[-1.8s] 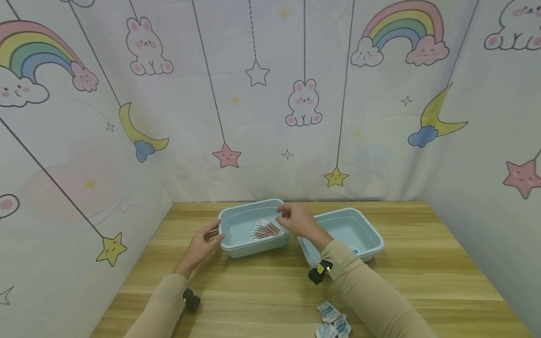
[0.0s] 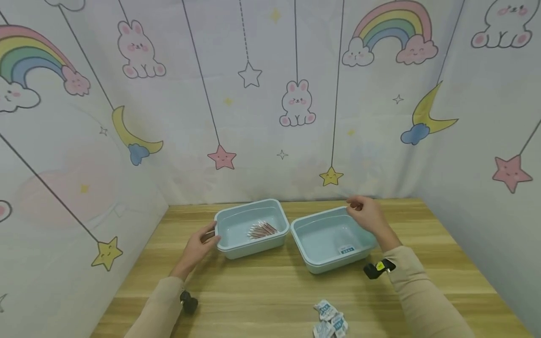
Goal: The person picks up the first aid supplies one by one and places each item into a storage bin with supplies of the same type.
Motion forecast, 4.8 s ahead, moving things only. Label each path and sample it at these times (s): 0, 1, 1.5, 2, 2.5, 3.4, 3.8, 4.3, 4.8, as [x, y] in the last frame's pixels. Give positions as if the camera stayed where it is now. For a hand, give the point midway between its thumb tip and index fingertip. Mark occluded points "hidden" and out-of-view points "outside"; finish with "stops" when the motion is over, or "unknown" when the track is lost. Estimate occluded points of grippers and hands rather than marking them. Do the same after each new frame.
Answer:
right hand: [341, 204] [354, 211] [356, 215] [356, 219] stops

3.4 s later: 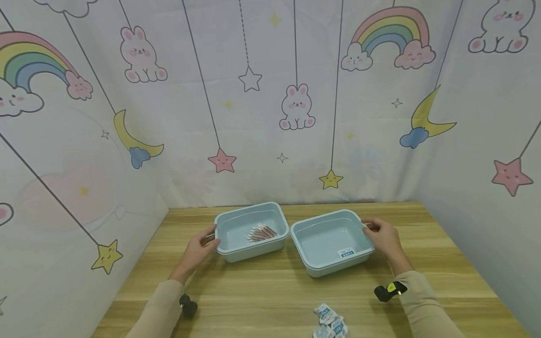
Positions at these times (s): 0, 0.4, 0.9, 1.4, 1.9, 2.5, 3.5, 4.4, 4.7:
left hand: [215, 230] [215, 230] [210, 229] [217, 227] [242, 237] [268, 271] [295, 306] [314, 329] [315, 330]

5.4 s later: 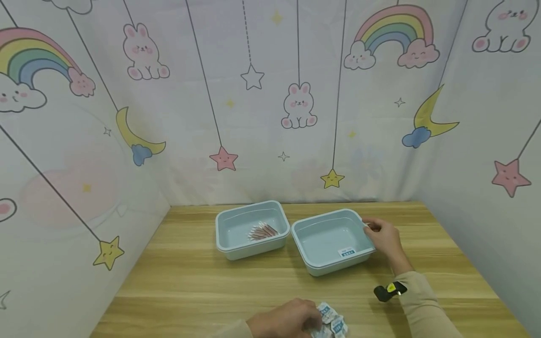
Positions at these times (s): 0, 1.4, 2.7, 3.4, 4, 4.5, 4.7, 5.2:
small white and blue packet: [322, 331] [314, 324] [309, 283] [304, 267] [303, 253] [303, 248] [304, 247] [307, 245]
left hand: [311, 330] [305, 318] [300, 282] [297, 266] [295, 254] [295, 249] [296, 247] [299, 246]

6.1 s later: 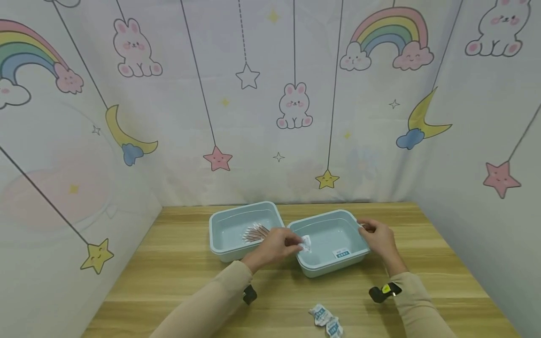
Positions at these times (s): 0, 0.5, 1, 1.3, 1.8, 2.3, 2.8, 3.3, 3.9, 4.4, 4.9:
left hand: [298, 244] [298, 243] [296, 244] [297, 245] [302, 255] [307, 272] [311, 290] [313, 302] [315, 306] [315, 308] [312, 310]

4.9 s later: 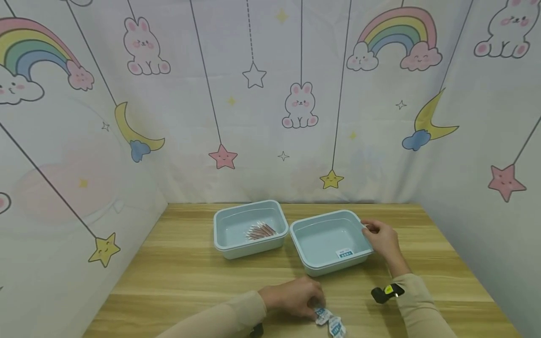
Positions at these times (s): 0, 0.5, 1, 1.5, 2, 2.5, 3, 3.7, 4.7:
small white and blue packet: [322, 315] [322, 316] [322, 316] [322, 315] [322, 312] [323, 306] [324, 298] [322, 286] [313, 264]
left hand: [315, 309] [313, 311] [313, 311] [314, 310] [314, 307] [315, 301] [316, 294] [313, 283] [307, 263]

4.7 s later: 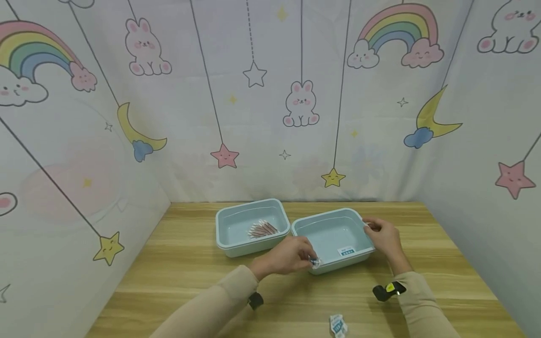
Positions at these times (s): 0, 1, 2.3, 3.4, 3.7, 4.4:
left hand: [309, 261] [309, 249] [313, 261] [323, 280] [325, 285] [330, 301]

